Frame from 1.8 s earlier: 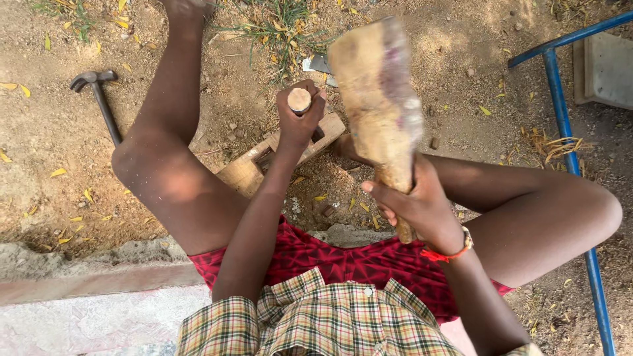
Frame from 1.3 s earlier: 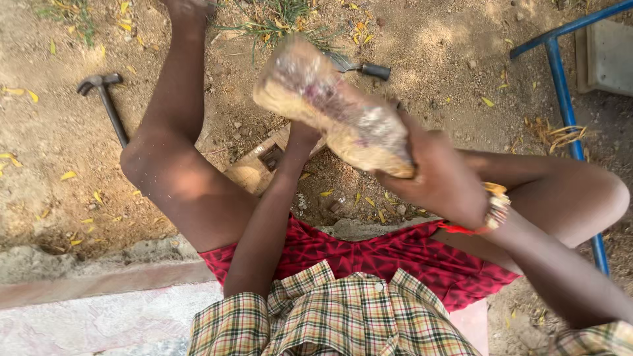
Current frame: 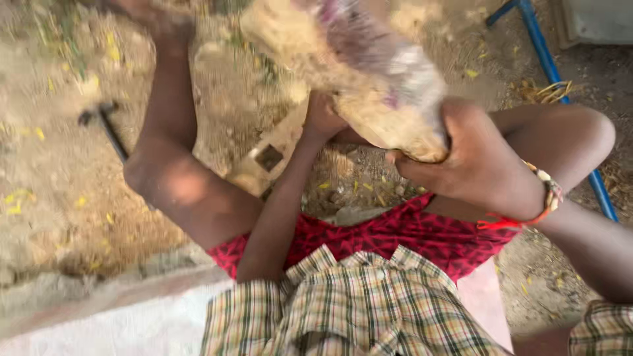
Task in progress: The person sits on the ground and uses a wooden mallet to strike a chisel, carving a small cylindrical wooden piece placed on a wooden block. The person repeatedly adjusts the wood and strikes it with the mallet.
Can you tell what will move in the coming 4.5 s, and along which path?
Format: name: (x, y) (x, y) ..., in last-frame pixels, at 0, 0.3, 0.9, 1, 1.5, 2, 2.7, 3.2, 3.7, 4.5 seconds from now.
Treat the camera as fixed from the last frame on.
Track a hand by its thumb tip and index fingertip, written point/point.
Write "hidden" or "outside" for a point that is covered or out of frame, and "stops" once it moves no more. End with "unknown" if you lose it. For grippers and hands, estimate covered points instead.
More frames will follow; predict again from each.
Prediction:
wooden mallet: (361, 79) (350, 117) (381, 104) (430, 47) (414, 93) (389, 138) (380, 140) (385, 136) (446, 95) (373, 104)
chisel with round wooden handle: hidden hidden (330, 105) (330, 91) (365, 100) (266, 91) (298, 91) (319, 85) (321, 103) hidden
left hand: (349, 104)/(342, 91) (341, 98)/(324, 75) (351, 96)/(340, 75) (349, 98)/(332, 81) (385, 101)/(381, 84) (277, 62)/(269, 67) (315, 72)/(302, 85) (341, 74)/(327, 86) (342, 92)/(332, 96) (354, 92)/(342, 69)
right hand: (399, 165)/(394, 127) (366, 169)/(362, 141) (383, 169)/(383, 157) (434, 143)/(432, 130) (437, 173)/(428, 159) (375, 182)/(380, 178) (372, 183)/(375, 181) (373, 180)/(379, 177) (396, 168)/(404, 170) (399, 171)/(393, 138)

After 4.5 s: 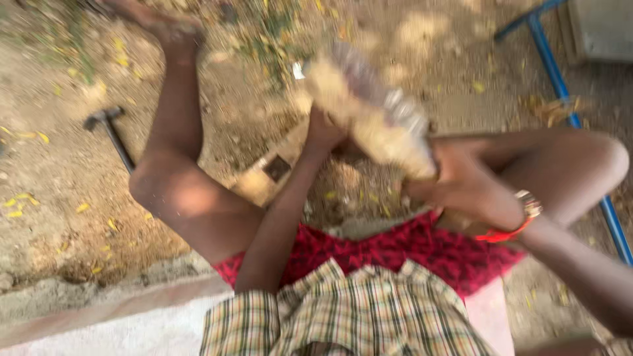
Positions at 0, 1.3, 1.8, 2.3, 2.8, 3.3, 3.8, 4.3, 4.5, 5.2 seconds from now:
wooden mallet: (376, 119) (566, 109) (419, 134) (425, 112) (379, 115) (387, 115) (588, 124) (606, 150) (452, 116) (383, 119)
chisel with round wooden handle: hidden (356, 104) (306, 101) (334, 103) (347, 109) (346, 103) (357, 105) (354, 106) (357, 110) (344, 103)
left hand: (354, 101)/(342, 78) (381, 116)/(376, 101) (336, 100)/(321, 102) (359, 110)/(352, 100) (368, 121)/(367, 92) (369, 120)/(367, 84) (369, 117)/(371, 84) (365, 119)/(371, 88) (369, 124)/(373, 93) (364, 115)/(364, 82)
right hand: (402, 188)/(396, 154) (486, 178)/(509, 144) (393, 188)/(398, 182) (390, 190)/(399, 172) (366, 180)/(368, 164) (369, 185)/(373, 176) (457, 128)/(463, 124) (521, 128)/(532, 116) (384, 170)/(390, 160) (375, 183)/(380, 174)

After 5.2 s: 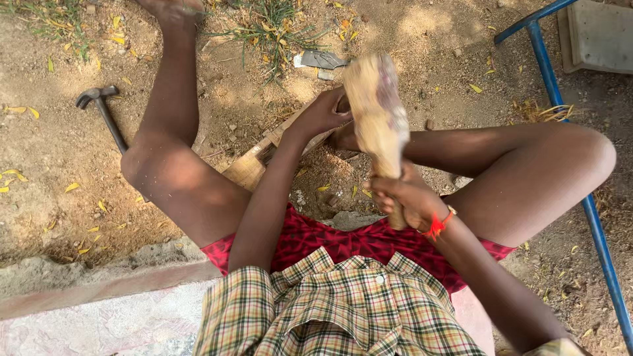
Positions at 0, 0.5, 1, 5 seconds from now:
wooden mallet: (380, 121) (568, 154) (561, 165) hidden
chisel with round wooden handle: (343, 104) (350, 106) (347, 110) (300, 102)
left hand: (362, 117)/(363, 84) (357, 124)/(350, 89) (355, 125)/(349, 90) (293, 62)/(298, 86)
right hand: (369, 183)/(375, 174) (405, 165)/(420, 152) (523, 150)/(529, 136) unknown

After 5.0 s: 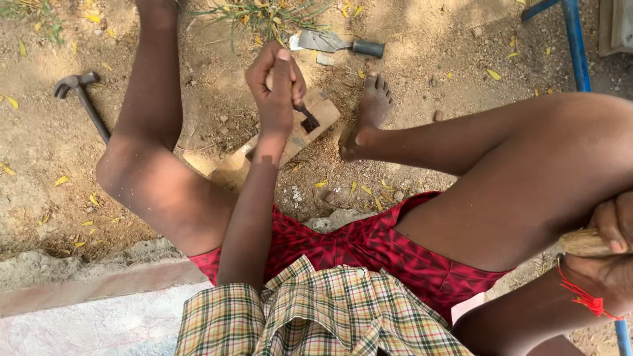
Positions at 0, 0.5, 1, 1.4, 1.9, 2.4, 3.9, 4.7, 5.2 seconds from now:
wooden mallet: hidden (592, 238) (581, 233) (582, 249) (577, 251) (569, 237) (406, 109) (339, 123) (364, 123)
chisel with round wooden handle: (293, 99) (289, 101) (345, 72) (360, 44) (308, 87) (326, 75) (319, 81) hidden hidden
left hand: (284, 54)/(290, 80) (299, 68)/(295, 94) (369, 59)/(360, 68) (386, 34)/(378, 41) (325, 41)/(316, 61) (354, 64)/(338, 74) (349, 78)/(341, 85) (344, 81)/(341, 73) (366, 96)/(363, 80)

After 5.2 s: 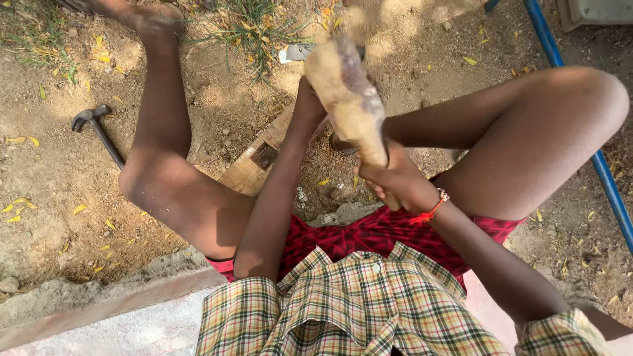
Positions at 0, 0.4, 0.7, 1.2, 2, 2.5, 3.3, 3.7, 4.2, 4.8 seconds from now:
wooden mallet: (351, 107) (485, 61) (377, 75) (360, 79) (320, 99) (319, 101) (443, 56) (526, 26) (510, 48) (631, 19)
chisel with round wooden handle: hidden (294, 85) (303, 83) (308, 75) hidden hidden (336, 90) (342, 89) (341, 86) (336, 90)
left hand: (351, 86)/(346, 73) (324, 76)/(310, 85) (329, 79)/(318, 80) (329, 79)/(324, 65) (321, 72)/(315, 71) (335, 76)/(330, 62) (356, 106)/(357, 80) (360, 104)/(359, 82) (359, 105)/(357, 76) (356, 106)/(351, 79)
right hand: (362, 161)/(369, 138) (425, 130)/(443, 104) (375, 153)/(384, 120) (347, 160)/(348, 137) (338, 167)/(338, 134) (338, 167)/(339, 146) (503, 120)/(515, 109) (470, 134)/(481, 118) (476, 148)/(478, 131) (487, 123)/(499, 110)

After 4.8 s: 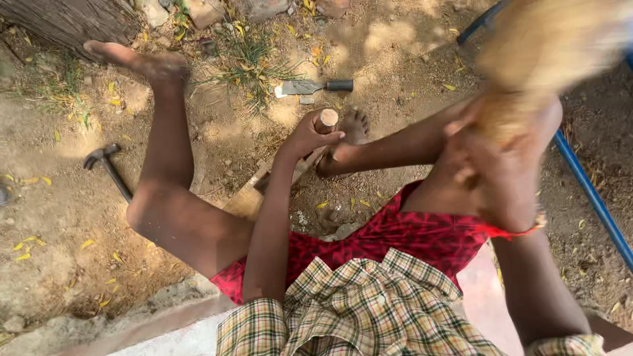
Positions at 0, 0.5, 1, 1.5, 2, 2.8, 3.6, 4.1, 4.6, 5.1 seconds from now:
wooden mallet: (544, 59) (355, 146) (427, 114) (422, 126) (397, 122) (410, 122) (392, 112) (366, 131) (405, 110) (421, 124)
chisel with round wooden handle: (323, 125) (311, 124) (304, 143) (281, 178) (292, 126) (281, 126) (259, 122) (259, 127) (314, 108) (314, 123)
wooden block with square holes: (267, 178) (267, 178) (267, 178) (267, 178) (267, 178) (254, 182) (261, 175) (266, 165) (258, 178) (265, 187)
left hand: (342, 137)/(336, 115) (330, 134)/(321, 109) (324, 135)/(314, 147) (286, 172)/(278, 193) (309, 111)/(302, 131) (291, 114)/(295, 108) (251, 79)/(256, 92) (251, 99)/(259, 115) (327, 89)/(323, 105) (351, 76)/(345, 85)
right hand: (450, 144)/(459, 133) (358, 213)/(363, 206) (388, 185)/(397, 178) (384, 191)/(394, 184) (367, 190)/(377, 185) (364, 192)/(372, 185) (355, 199)/(362, 190) (340, 216)/(348, 205) (357, 203)/(360, 189) (369, 205)/(374, 195)

